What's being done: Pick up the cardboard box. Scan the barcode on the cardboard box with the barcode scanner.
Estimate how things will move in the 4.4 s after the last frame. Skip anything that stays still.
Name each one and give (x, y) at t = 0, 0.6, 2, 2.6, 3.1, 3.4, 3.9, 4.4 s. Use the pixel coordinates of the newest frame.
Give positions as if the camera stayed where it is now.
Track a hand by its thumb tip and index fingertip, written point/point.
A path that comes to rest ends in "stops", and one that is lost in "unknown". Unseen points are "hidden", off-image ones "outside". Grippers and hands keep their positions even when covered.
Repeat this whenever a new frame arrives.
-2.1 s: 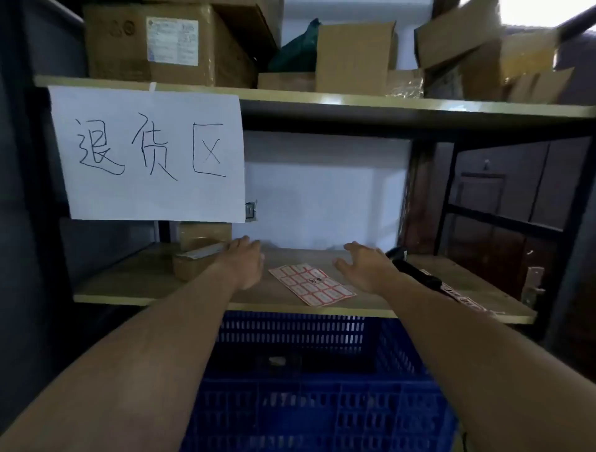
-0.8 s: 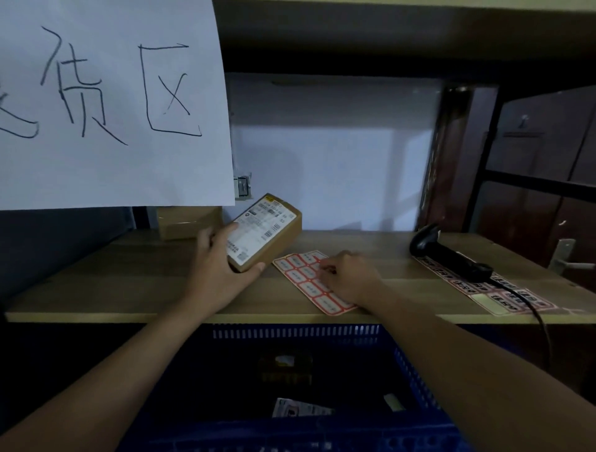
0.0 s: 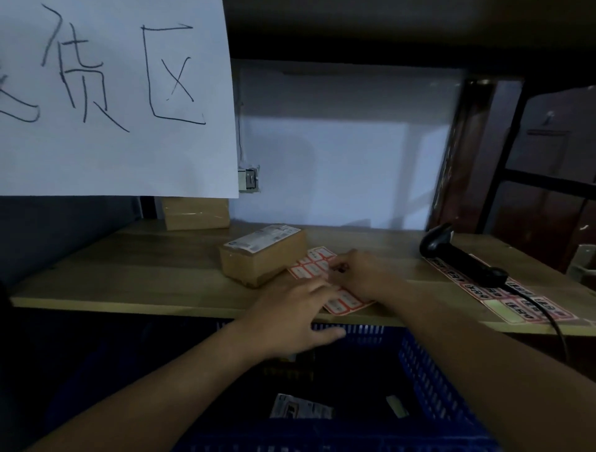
small cardboard box with shipping label: (264, 254) (271, 252) (291, 196) stops
black barcode scanner: (460, 258) (455, 256) (361, 230) (355, 233) (353, 238) (350, 235) (347, 232) (345, 233)
left hand: (347, 326)/(341, 285) (269, 260)/(249, 234) (278, 236)/(275, 201) (305, 234)/(276, 204) (308, 239)/(275, 206) (304, 232)/(272, 205) (303, 233)/(276, 204) (294, 232)/(277, 207)
right hand: (325, 269)/(322, 265) (432, 260)/(442, 236) (337, 239)/(349, 255) (324, 239)/(336, 262) (320, 243)/(330, 263) (318, 243)/(327, 262) (314, 243)/(324, 259) (313, 246)/(322, 264)

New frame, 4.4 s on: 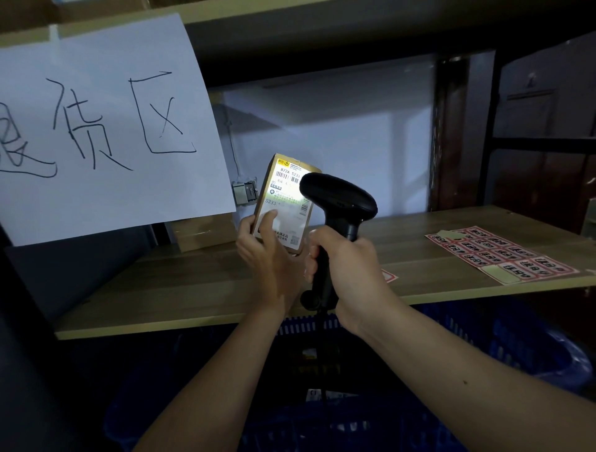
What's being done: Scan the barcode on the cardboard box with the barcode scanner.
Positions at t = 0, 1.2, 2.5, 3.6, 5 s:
small cardboard box with shipping label: (286, 203) (279, 204) (276, 204) (263, 191) (279, 201)
black barcode scanner: (336, 226) (334, 235) (336, 243) (308, 233) (329, 232)
left hand: (291, 233)/(274, 213) (297, 237)/(263, 215) (297, 235)/(263, 215) (258, 233)/(228, 189) (294, 226)/(267, 207)
right hand: (308, 242)/(317, 257) (308, 248)/(319, 264) (312, 256)/(323, 269) (306, 266)/(319, 266) (304, 250)/(314, 262)

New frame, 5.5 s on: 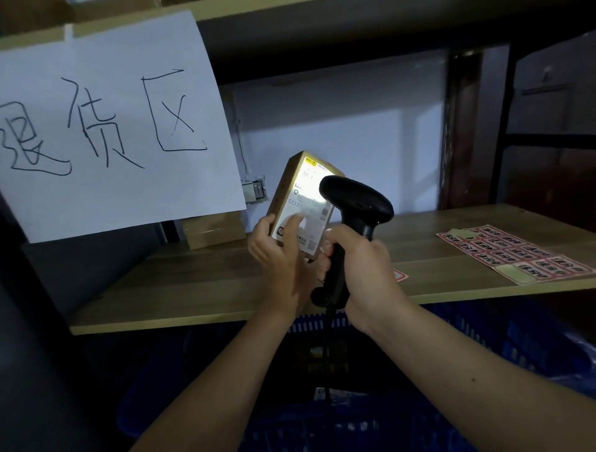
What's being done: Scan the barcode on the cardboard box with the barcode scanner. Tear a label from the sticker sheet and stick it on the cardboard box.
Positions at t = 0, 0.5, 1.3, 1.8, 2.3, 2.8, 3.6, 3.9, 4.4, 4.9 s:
small cardboard box with shipping label: (295, 201) (301, 203) (282, 242) (285, 251) (284, 253) (284, 253) (281, 255) (274, 249) (292, 222) (307, 211)
black barcode scanner: (352, 226) (356, 226) (414, 232) (409, 233) (427, 246) stops
red-bordered label with black characters: hidden hidden (351, 264) (351, 264) hidden hidden (341, 237) (328, 224) (321, 209) (307, 223)
right hand: (320, 236)/(326, 246) (324, 240)/(334, 253) (405, 241)/(419, 228) (395, 242)/(417, 223) (328, 258)/(348, 255) (346, 256)/(348, 250) (347, 231)/(354, 239) (339, 227)/(336, 228) (333, 207)/(330, 210) (314, 217)/(314, 226)

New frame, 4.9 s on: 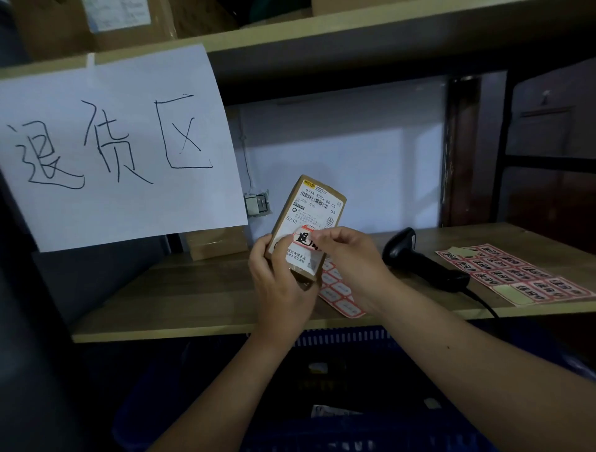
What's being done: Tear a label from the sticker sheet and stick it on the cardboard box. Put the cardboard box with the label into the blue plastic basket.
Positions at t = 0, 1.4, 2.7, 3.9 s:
small cardboard box with shipping label: (306, 226) (309, 235) (334, 242) (338, 398)
red-bordered label with black characters: (306, 239) (310, 254) (338, 261) hidden
left hand: (321, 270)/(286, 235) (296, 232)/(301, 222) (326, 260)/(305, 220) (333, 296)/(329, 310)
right hand: (313, 233)/(312, 242) (319, 239)/(327, 219) (354, 240)/(346, 230) (331, 315)/(347, 327)

